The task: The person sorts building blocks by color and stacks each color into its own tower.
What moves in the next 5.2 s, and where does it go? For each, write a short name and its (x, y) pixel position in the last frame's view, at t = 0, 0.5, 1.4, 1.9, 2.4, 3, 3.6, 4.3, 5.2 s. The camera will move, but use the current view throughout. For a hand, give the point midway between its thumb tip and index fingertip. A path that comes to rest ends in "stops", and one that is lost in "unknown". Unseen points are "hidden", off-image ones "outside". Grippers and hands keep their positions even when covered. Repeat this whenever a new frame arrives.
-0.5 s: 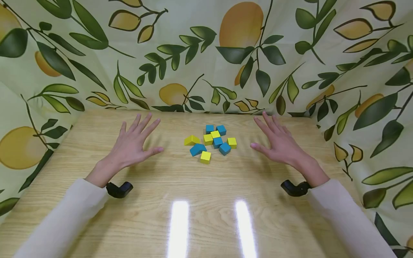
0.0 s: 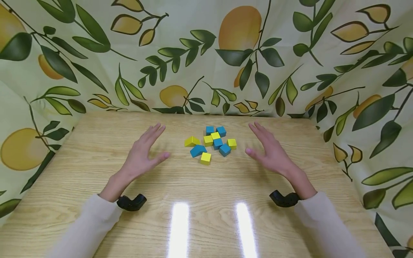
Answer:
yellow cube block: (205, 158) (205, 158) (205, 158) (205, 158) (205, 158) (204, 160) (197, 163) (176, 165) (171, 167)
left hand: (169, 140) (178, 148) (192, 157) (197, 160) (198, 162) (199, 162) (195, 164) (174, 167) (170, 169)
right hand: (250, 137) (241, 142) (221, 157) (213, 158) (210, 159) (208, 161) (200, 164) (179, 167) (174, 168)

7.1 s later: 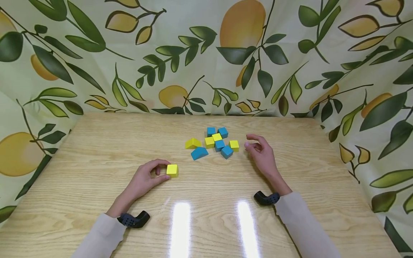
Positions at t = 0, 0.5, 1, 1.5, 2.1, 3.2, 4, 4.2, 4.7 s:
yellow cube block: (234, 145) (234, 145) (234, 146) (236, 149) (235, 152) (231, 146) (201, 155) (196, 158) (185, 166)
right hand: (249, 141) (241, 144) (240, 146) (240, 146) (240, 152) (236, 147) (205, 156) (199, 159) (189, 167)

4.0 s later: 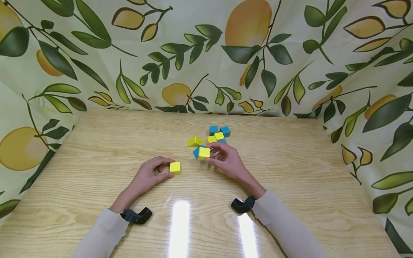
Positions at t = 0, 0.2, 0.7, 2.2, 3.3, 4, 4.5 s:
yellow cube block: (204, 153) (199, 156) (188, 164) (185, 168) stops
right hand: (208, 155) (202, 157) (191, 165) (188, 169) (186, 169) (195, 157) (207, 147)

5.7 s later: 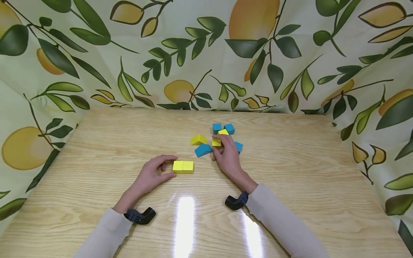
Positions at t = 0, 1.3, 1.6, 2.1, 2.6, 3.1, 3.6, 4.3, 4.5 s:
yellow cube block: (216, 143) (220, 156) (217, 155) (191, 159) (176, 163) stops
right hand: (214, 142) (222, 158) (220, 157) (193, 161) (179, 163) stops

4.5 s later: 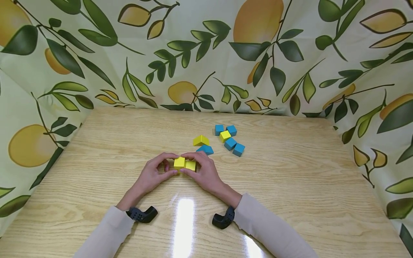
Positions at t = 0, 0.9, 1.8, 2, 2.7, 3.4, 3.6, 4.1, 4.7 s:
yellow cube block: (225, 136) (225, 136) (224, 136) (224, 136) (221, 137) (220, 139) (219, 140) (216, 141) (213, 147)
right hand: (182, 164) (201, 147) (225, 137) (226, 137) (223, 139) (221, 138) (220, 138) (218, 139) (215, 147)

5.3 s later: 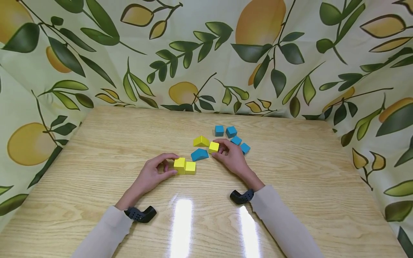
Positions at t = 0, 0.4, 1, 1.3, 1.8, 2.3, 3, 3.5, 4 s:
yellow cube block: (214, 148) (210, 147) (192, 161) (191, 162) stops
right hand: (215, 148) (210, 147) (193, 162) (191, 164) (190, 165) (190, 166) (190, 166) (204, 148) (208, 141)

